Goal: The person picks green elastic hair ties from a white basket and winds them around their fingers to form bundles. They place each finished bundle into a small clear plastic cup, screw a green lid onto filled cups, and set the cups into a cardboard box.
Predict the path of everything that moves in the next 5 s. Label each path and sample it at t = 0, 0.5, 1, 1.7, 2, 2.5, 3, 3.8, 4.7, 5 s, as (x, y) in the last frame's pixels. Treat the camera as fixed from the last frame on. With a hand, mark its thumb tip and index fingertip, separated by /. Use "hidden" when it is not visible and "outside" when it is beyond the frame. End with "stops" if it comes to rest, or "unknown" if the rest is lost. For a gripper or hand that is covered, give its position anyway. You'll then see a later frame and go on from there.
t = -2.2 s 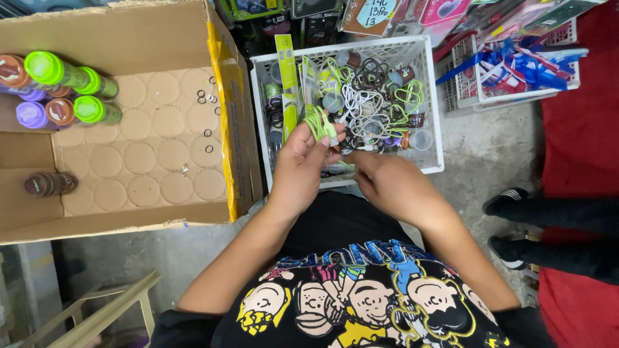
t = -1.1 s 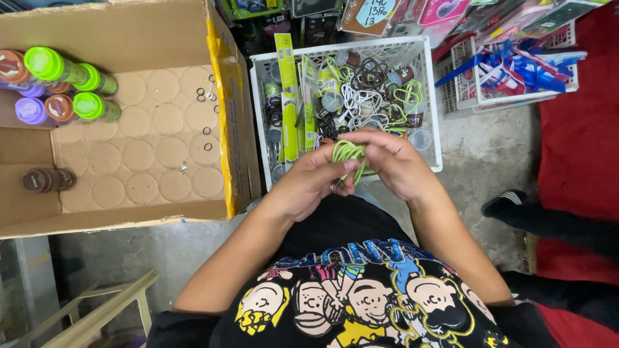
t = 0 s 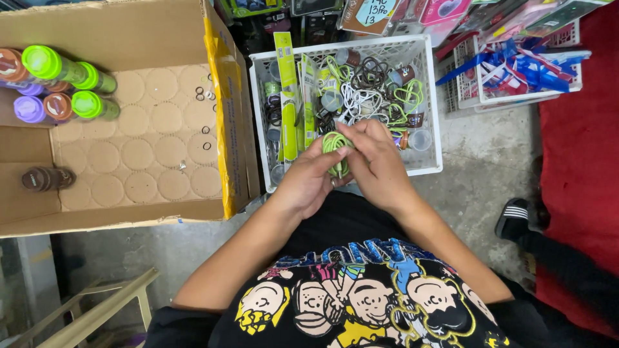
coiled green cord: (336, 153) (327, 149) (275, 159) (97, 161) (78, 158) (68, 166) (76, 156) (192, 166) (331, 160) (328, 147)
left hand: (340, 148)/(346, 138) (336, 157)/(341, 132) (288, 179)/(280, 118) (119, 174)/(98, 134) (99, 176)/(77, 130) (80, 177)/(72, 148) (96, 160)/(80, 140) (211, 157)/(195, 142) (339, 166)/(334, 145) (327, 158)/(316, 140)
right hand: (347, 153)/(338, 122) (324, 185)/(327, 125) (278, 192)/(268, 129) (171, 91)/(150, 86) (184, 81)/(189, 75) (217, 79)/(219, 76) (154, 87)/(149, 87) (226, 142)/(219, 134) (356, 152)/(348, 140) (345, 158)/(333, 133)

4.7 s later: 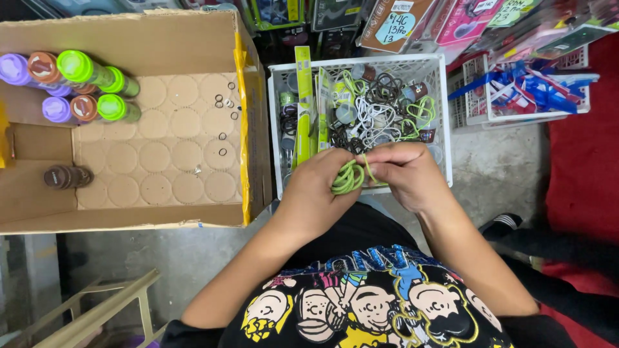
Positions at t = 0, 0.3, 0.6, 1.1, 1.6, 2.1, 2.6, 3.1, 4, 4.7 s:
coiled green cord: (348, 177) (346, 164) (347, 168) (343, 161) (361, 167) (364, 158) (385, 144) (490, 122) (467, 139) (431, 142)
left hand: (358, 184)/(354, 164) (344, 175)/(336, 158) (334, 165)/(328, 165) (333, 166)/(324, 114) (345, 181)/(343, 162) (354, 176)/(345, 123) (373, 163)/(372, 112) (381, 143)/(384, 125) (356, 138)/(337, 103) (296, 103)/(300, 99)
right hand: (371, 170)/(364, 158) (362, 175)/(351, 151) (353, 182)/(346, 157) (344, 177)/(344, 148) (361, 184)/(358, 155) (361, 173)/(359, 146) (375, 159)/(375, 140) (475, 128)/(489, 111) (452, 146)/(460, 127) (420, 153)/(421, 135)

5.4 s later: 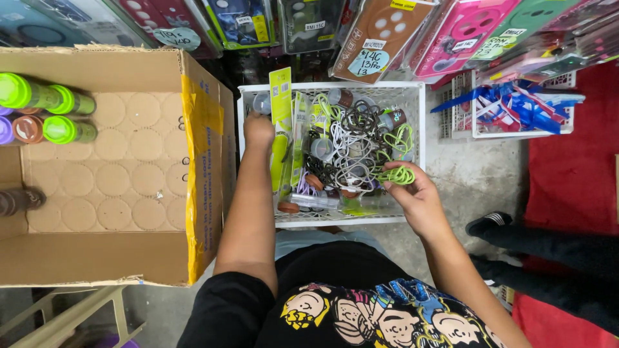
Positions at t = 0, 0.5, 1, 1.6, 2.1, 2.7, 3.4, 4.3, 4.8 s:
coiled green cord: (397, 176) (394, 176) (398, 173) (386, 175) (362, 192) (323, 199) (279, 194) (333, 236) (294, 211)
small clear plastic cup: (261, 103) (261, 103) (265, 104) (259, 112) (338, 195) (320, 200) (278, 196) (331, 237) (290, 214)
long clear plastic package: (315, 201) (315, 201) (315, 201) (315, 201) hidden hidden (316, 203) (301, 194) (315, 191)
left hand: (265, 117)/(267, 109) (267, 117)/(263, 102) (263, 114)/(260, 110) (270, 130)/(266, 120) (345, 208)/(339, 192) (337, 208)/(327, 188) (299, 200)/(264, 178) (331, 250)/(340, 222) (301, 222)/(293, 200)
right hand: (386, 186)/(387, 167) (384, 185)/(386, 167) (387, 182)/(388, 164) (376, 186)/(380, 163) (351, 204)/(355, 183) (395, 169)/(393, 160) (354, 209)/(345, 205) (340, 188)/(338, 175) (332, 198)/(317, 180)

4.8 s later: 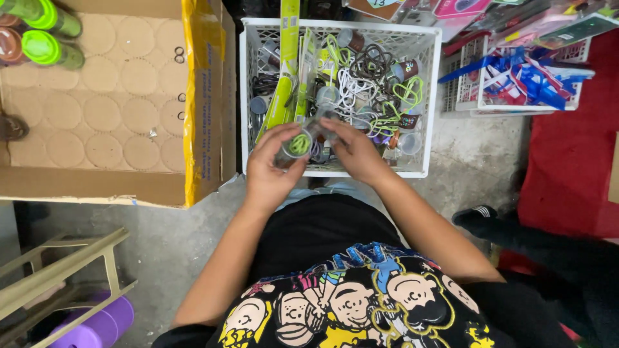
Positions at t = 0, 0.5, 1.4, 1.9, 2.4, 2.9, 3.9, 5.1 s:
coiled green cord: (299, 145) (320, 137) (353, 119) (356, 107) (349, 107) (347, 105) (355, 107) (347, 91)
small clear plastic cup: (294, 148) (315, 139) (349, 121) (352, 111) (346, 111) (344, 110) (351, 111) (344, 96)
long clear plastic package: (321, 129) (346, 133) hidden hidden hidden hidden hidden hidden
tangle of white, black and green cords: (366, 89) (366, 89) (371, 88) (369, 94) (366, 102) (366, 96) (371, 71) (365, 91)
left hand: (305, 158)/(299, 132) (326, 150)/(320, 123) (357, 136)/(355, 102) (362, 124)/(360, 92) (356, 122)/(349, 89) (355, 121)/(350, 90) (362, 124)/(358, 92) (355, 107)/(346, 72)
right hand: (336, 145)/(323, 123) (410, 131)/(423, 114) (406, 64)/(402, 55) (398, 76)/(401, 77) (394, 85)/(395, 84) (400, 83)/(398, 79) (355, 126)/(372, 82) (394, 85)/(391, 83)

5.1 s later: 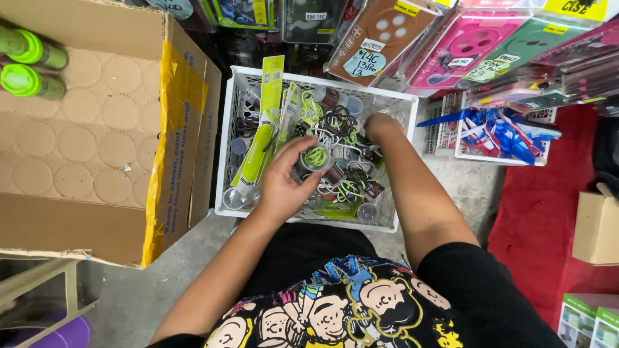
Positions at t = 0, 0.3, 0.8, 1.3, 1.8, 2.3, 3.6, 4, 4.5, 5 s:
coiled green cord: (314, 157) (315, 157) (316, 158) (316, 160) (313, 160) (316, 163) (326, 189) (328, 191) (323, 202) (297, 216)
small clear plastic cup: (311, 160) (312, 161) (313, 163) (313, 163) (310, 164) (312, 168) (320, 197) (321, 199) (320, 209) (319, 217)
round green lid: hidden hidden hidden hidden hidden hidden (379, 169) (360, 179) (345, 196) (339, 209)
left hand: (322, 170)/(314, 140) (323, 171)/(316, 139) (323, 173)/(315, 141) (323, 174)/(315, 142) (322, 174)/(307, 142) (324, 179)/(312, 147) (331, 204)/(326, 170) (332, 207)/(327, 169) (336, 220)/(329, 172) (336, 225)/(336, 186)
right hand: (370, 132)/(368, 129) (365, 135)/(363, 135) (368, 143)/(363, 142) (367, 142)/(365, 142) (373, 147)/(368, 145) (370, 142)/(375, 136) (378, 154)/(381, 149) (384, 165)/(384, 156) (354, 171)/(350, 174) (349, 166)/(354, 160)

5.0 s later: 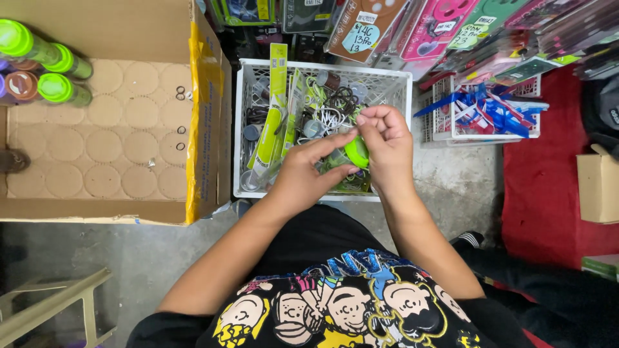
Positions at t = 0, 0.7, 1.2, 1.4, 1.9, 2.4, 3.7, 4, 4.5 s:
coiled green cord: (319, 162) (278, 175) (205, 190) (163, 195) hidden hidden hidden hidden hidden
small clear plastic cup: (340, 158) (281, 166) (210, 180) (171, 183) (53, 109) (16, 82) (36, 82) stops
round green lid: (357, 152) (280, 142) (202, 153) (157, 157) (32, 102) (2, 72) (15, 76) stops
left hand: (355, 173)/(352, 133) (287, 164)/(282, 125) (210, 179)/(199, 133) (173, 183)/(153, 136) (46, 135)/outside (5, 117)/outside outside (14, 204)/outside (243, 226)/(235, 179)
right hand: (361, 120)/(365, 114) (274, 216)/(271, 116) (207, 199)/(180, 136) (166, 198)/(117, 139) (71, 117)/(70, 90) (32, 72)/(45, 69) (66, 122)/(73, 109) (196, 109)/(177, 88) (360, 151)/(361, 144)

